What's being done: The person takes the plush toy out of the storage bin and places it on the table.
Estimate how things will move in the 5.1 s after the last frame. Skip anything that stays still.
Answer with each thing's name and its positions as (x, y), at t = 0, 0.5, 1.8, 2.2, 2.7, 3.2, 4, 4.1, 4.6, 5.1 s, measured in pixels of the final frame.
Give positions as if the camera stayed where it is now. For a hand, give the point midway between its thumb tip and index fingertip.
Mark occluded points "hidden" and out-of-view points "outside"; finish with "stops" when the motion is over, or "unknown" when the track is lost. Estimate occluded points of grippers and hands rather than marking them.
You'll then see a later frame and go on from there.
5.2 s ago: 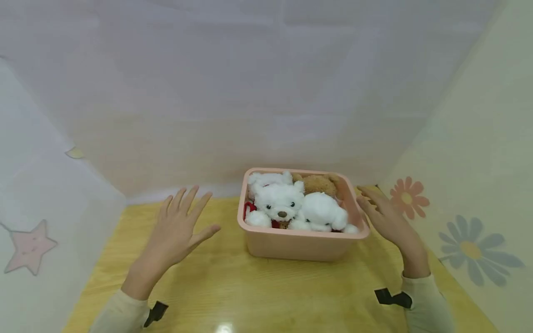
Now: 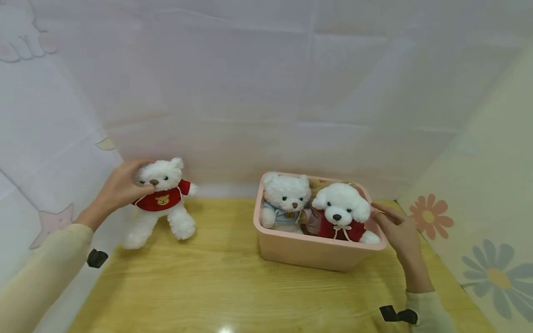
white teddy bear in blue hoodie: (285, 204) (285, 204) (285, 204) (285, 204) (285, 204) (291, 203) (294, 204) (294, 205) (295, 200) (293, 197)
left hand: (159, 176) (158, 180) (195, 183) (245, 185) (288, 190) (302, 198) (302, 198) (303, 198) (303, 194) (300, 192)

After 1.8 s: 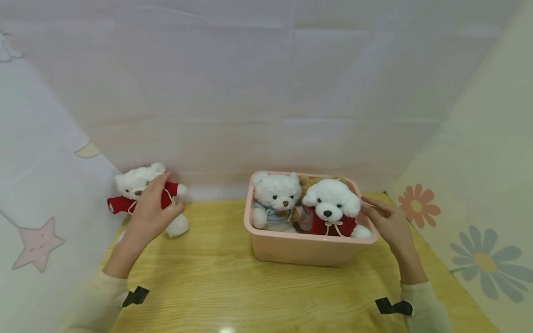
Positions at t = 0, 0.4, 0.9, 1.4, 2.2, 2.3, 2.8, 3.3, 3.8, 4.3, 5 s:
white teddy bear in blue hoodie: (276, 203) (276, 203) (276, 203) (283, 202) (285, 203) (285, 203) (286, 199) (284, 196) (279, 191) (269, 180) (250, 171)
left hand: (182, 188) (235, 187) (279, 189) (292, 196) (293, 196) (294, 196) (294, 192) (290, 190) (285, 188) (267, 175) (241, 170)

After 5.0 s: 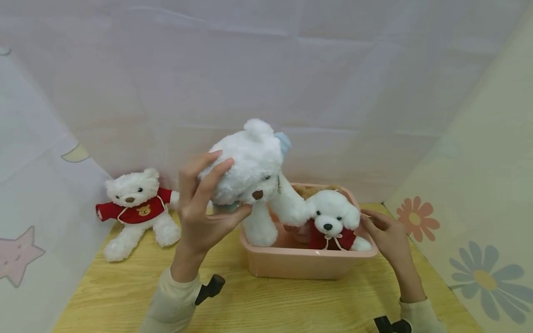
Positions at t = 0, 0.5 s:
white teddy bear in blue hoodie: (255, 183) (234, 175)
left hand: (244, 181) (208, 175)

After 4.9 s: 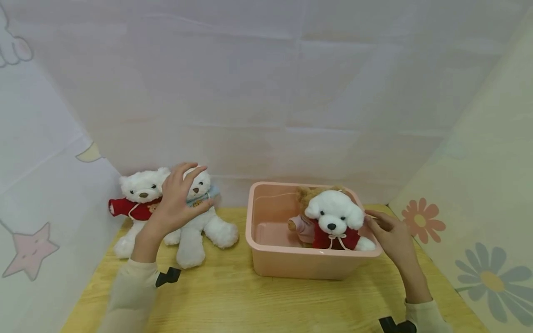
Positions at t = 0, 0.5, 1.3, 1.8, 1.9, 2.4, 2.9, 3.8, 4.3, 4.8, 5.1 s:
white plush dog in red hoodie: (335, 222) (335, 222) (335, 222) (335, 222) (342, 221) (340, 221) (339, 220) (338, 220) (338, 218) (337, 214) (337, 211)
left hand: (214, 185) (244, 196) (320, 205) (347, 211) (349, 211) (348, 213) (346, 213) (343, 211) (343, 210) (343, 207) (343, 204)

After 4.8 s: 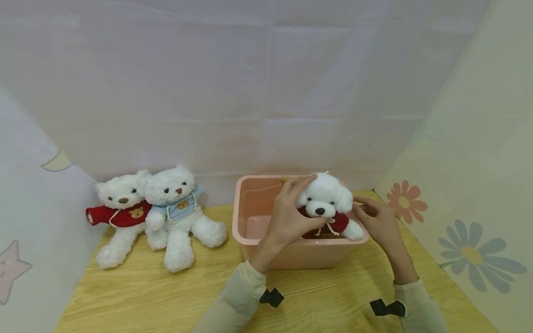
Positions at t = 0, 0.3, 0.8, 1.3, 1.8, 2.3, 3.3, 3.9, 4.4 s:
white plush dog in red hoodie: (324, 205) (324, 202) (311, 192) (278, 190) (209, 175) (201, 179) (234, 199) (237, 203) (234, 206)
left hand: (329, 198) (329, 196) (313, 184) (281, 181) (215, 164) (205, 168) (239, 192) (240, 197) (244, 193)
right hand: (358, 203) (357, 203) (358, 204) (363, 205) (381, 205) (397, 207) stops

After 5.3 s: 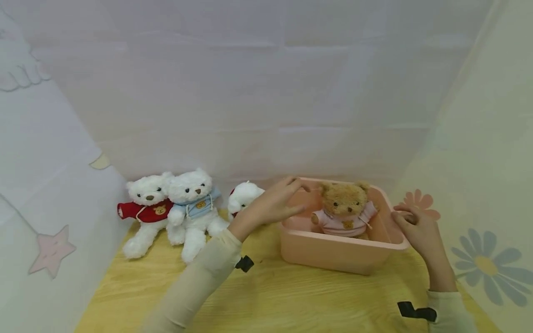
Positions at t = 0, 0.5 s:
left hand: (315, 199) (345, 183)

